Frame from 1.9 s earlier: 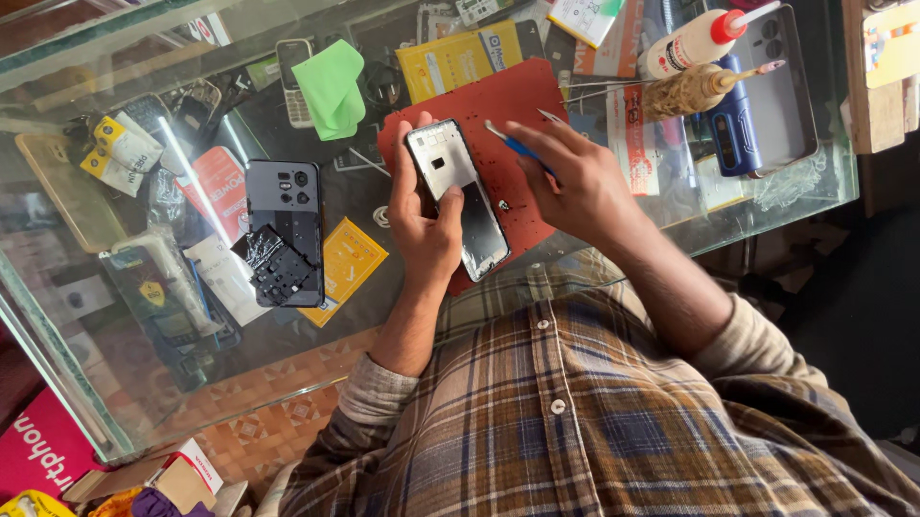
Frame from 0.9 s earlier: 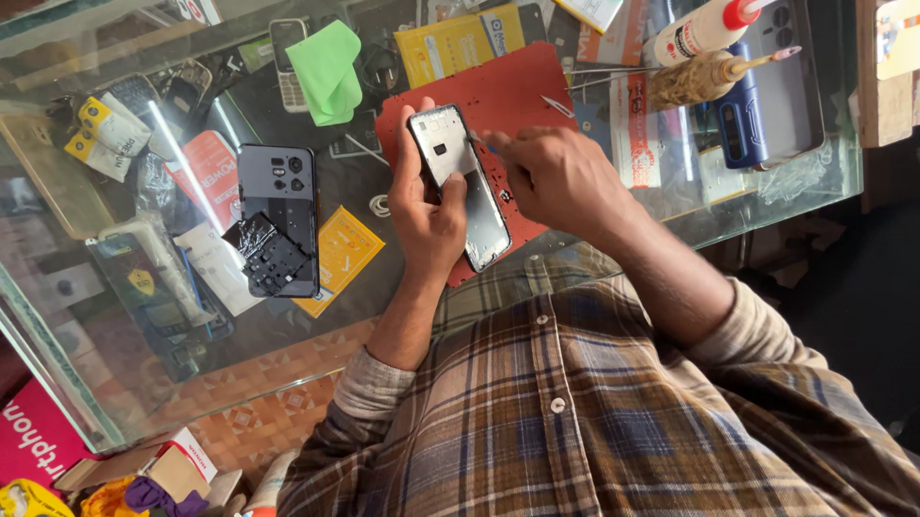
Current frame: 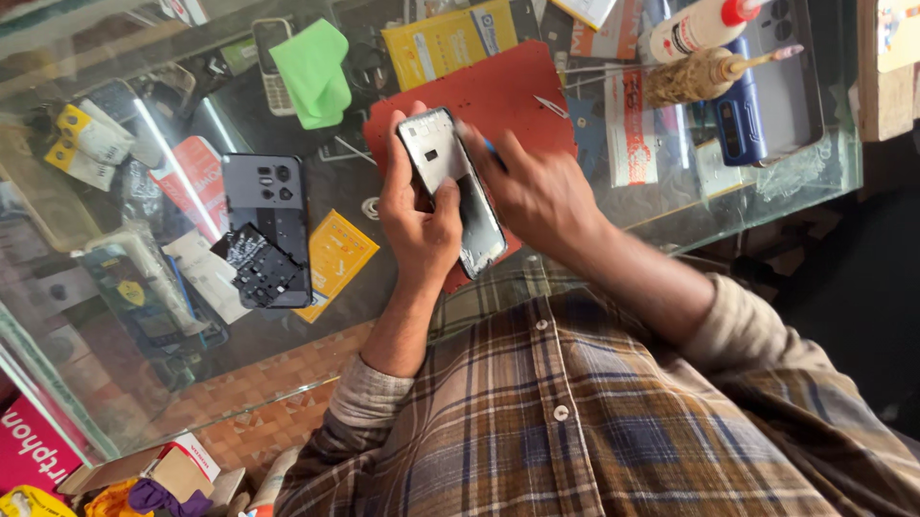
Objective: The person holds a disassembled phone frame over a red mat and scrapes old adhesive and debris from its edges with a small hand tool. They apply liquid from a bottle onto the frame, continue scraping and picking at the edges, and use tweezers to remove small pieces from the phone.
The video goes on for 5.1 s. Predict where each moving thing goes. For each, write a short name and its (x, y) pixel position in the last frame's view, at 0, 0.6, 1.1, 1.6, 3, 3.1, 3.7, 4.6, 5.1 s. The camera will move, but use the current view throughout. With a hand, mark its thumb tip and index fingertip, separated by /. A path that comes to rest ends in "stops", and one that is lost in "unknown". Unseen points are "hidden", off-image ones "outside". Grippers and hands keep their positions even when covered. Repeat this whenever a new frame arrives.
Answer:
blue-handled scraper: (493, 149) (494, 141) (511, 173) (527, 204) (512, 206) (506, 185) (568, 210) (543, 224) (544, 219)
left hand: (446, 179)/(395, 111) (441, 186)/(396, 113) (442, 185)/(396, 112) (443, 182)/(393, 113) (442, 181)/(396, 112) (442, 179)/(398, 111) (438, 184)/(392, 110) (506, 213)/(508, 187) (490, 211)/(495, 193)
right hand: (488, 187)/(470, 127) (481, 162)/(455, 110) (500, 165)/(466, 120) (532, 225)/(492, 178) (514, 219)/(483, 160) (510, 209)/(479, 151) (573, 236)/(553, 182) (536, 226)/(529, 202) (537, 223)/(528, 198)

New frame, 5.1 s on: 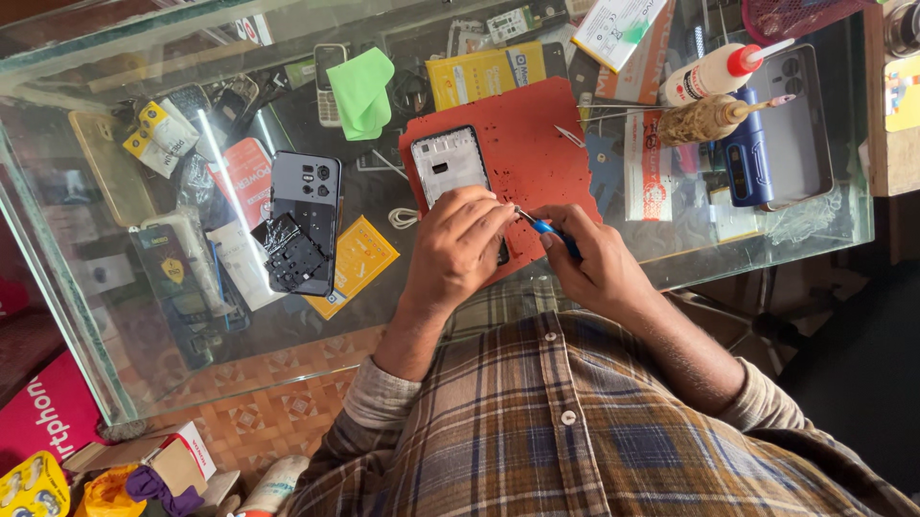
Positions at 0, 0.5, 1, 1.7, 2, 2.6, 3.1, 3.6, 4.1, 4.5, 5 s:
disassembled phone frame: (456, 181) (456, 181) (456, 181) (456, 181) (469, 201) (474, 219) (467, 226) (464, 225) (464, 224) (464, 222) (459, 198)
blue-handled scraper: (552, 234) (545, 239) (554, 231) (597, 196) (633, 170) (628, 163) stops
stained brown needle-tip bottle: (701, 121) (701, 121) (701, 121) (701, 121) (701, 121) (682, 157) (563, 179) (557, 178) (556, 181) (581, 259) (598, 292)
left hand: (503, 221)/(509, 204) (493, 217)/(486, 219) (459, 211)/(475, 209) (467, 182)/(389, 130) (470, 191)/(408, 137) (464, 172)/(444, 121) (468, 170)/(452, 127) (469, 171)/(451, 127) (468, 172)/(452, 127) (468, 172)/(452, 125) (460, 161)/(434, 109)
right hand: (546, 239)/(540, 215) (548, 243)/(535, 229) (559, 232)/(545, 219) (593, 209)/(591, 170) (618, 189)/(627, 152) (657, 164)/(702, 130) (543, 195)/(559, 148) (539, 194)/(556, 149) (542, 196)/(554, 155) (567, 271)/(576, 232) (581, 305)/(593, 264)

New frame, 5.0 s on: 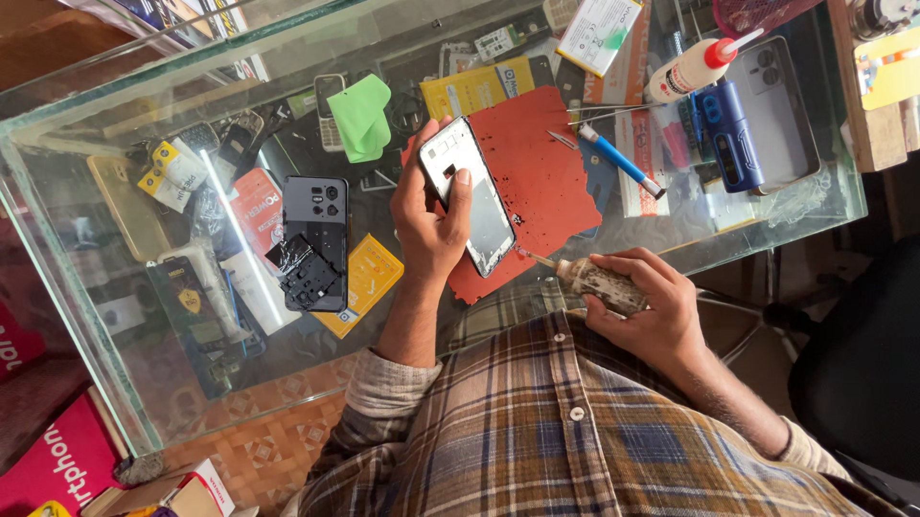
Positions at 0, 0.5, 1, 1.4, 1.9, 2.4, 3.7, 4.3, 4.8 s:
disassembled phone frame: (467, 195) (466, 195) (476, 213) stops
stained brown needle-tip bottle: (604, 284) (598, 282) (705, 149) (701, 140) (697, 151) stops
metal tweezers: (607, 111) (607, 111) (607, 111) (607, 111) (607, 111) (607, 111) (510, 144) (505, 167) (503, 171)
right hand: (589, 298)/(596, 257) (583, 295)/(590, 255) (699, 169)/(753, 124) (681, 156)/(738, 136) (688, 190)/(722, 182) (661, 194)/(676, 202) (519, 151)/(508, 135) (492, 161)/(483, 143) (488, 162)/(479, 144)

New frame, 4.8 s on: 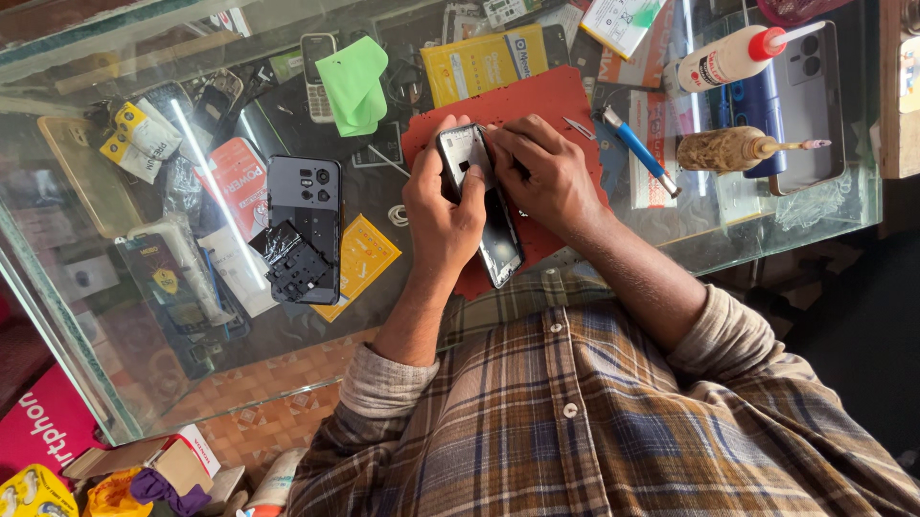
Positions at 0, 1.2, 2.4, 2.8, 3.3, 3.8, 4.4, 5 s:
disassembled phone frame: (482, 205) (480, 203) (474, 206) (473, 207) (459, 215) (469, 206) stops
metal tweezers: (513, 161) (516, 172) (562, 277) (566, 277) (566, 226) (565, 273) (557, 274) (552, 275)
left hand: (471, 169)/(454, 118) (471, 167)/(457, 119) (461, 174)/(439, 124) (458, 179)/(432, 130) (446, 188)/(416, 138) (453, 180)/(420, 132) (453, 179)/(424, 136) (454, 179)/(426, 137)
right hand: (498, 150)/(490, 131) (512, 175)/(499, 158) (557, 277)/(549, 259) (557, 273)/(560, 269) (566, 247)/(566, 242) (554, 266)/(549, 256) (552, 269)/(538, 253) (544, 265)/(529, 242)

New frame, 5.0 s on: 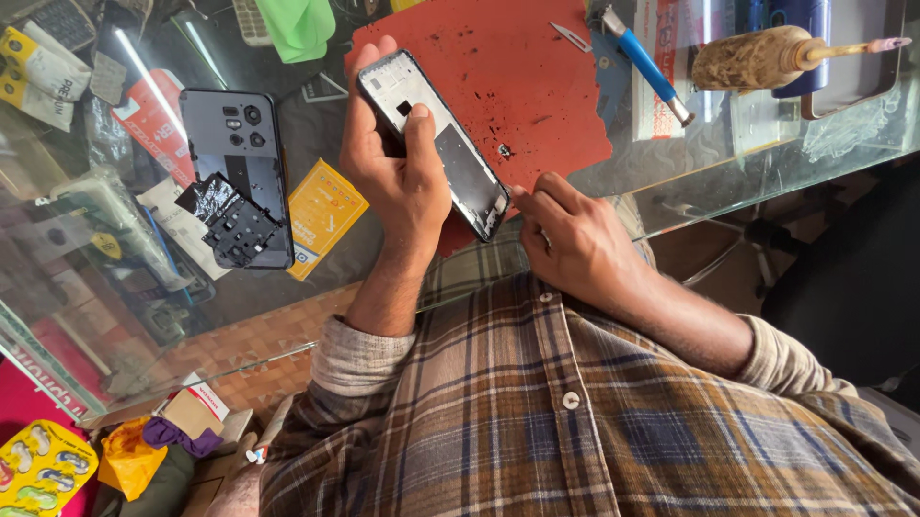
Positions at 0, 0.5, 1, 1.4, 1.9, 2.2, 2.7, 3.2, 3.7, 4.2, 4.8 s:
metal tweezers: (538, 227) (539, 224) (541, 221) hidden hidden hidden (536, 213) (558, 223) (550, 226) (551, 223) (542, 234)
right hand: (528, 214)/(509, 188) (521, 205)/(503, 178) (528, 204)/(517, 190) (520, 208)/(502, 174) (519, 204)/(501, 176) (518, 198)/(501, 174) (525, 205)/(517, 195) (545, 221)/(539, 210) (539, 219)/(528, 203) (540, 215)/(533, 206) (534, 220)/(517, 197)

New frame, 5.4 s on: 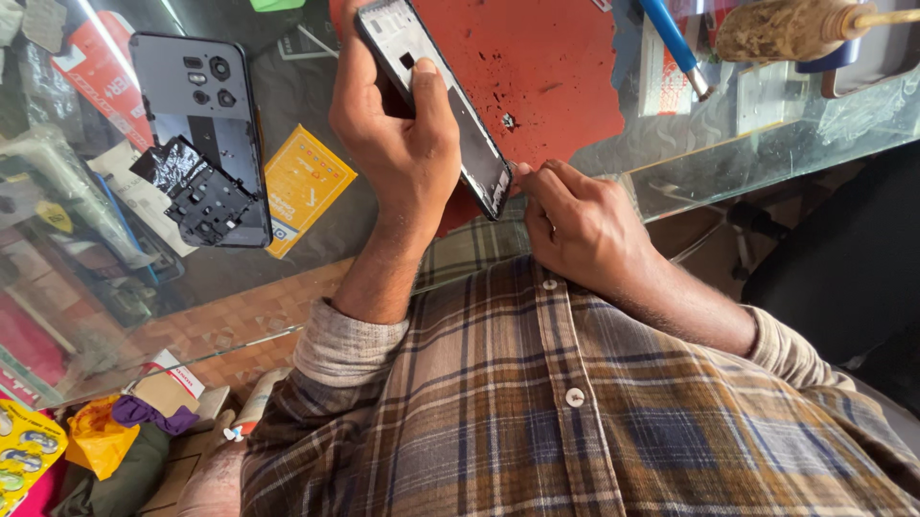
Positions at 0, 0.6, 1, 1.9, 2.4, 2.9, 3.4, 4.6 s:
metal tweezers: (543, 213) hidden hidden hidden (511, 123) (506, 112) (503, 93) (507, 79)
left hand: (420, 63)/(389, 10) (415, 65)/outside (415, 65)/outside stops
right hand: (534, 191)/(514, 164) (524, 179)/(504, 151) (529, 174)/(502, 145) (483, 105)/(469, 84) (495, 105)/(486, 98) (483, 96)/(473, 85) (479, 80)/(482, 76) (481, 73)/(492, 77)

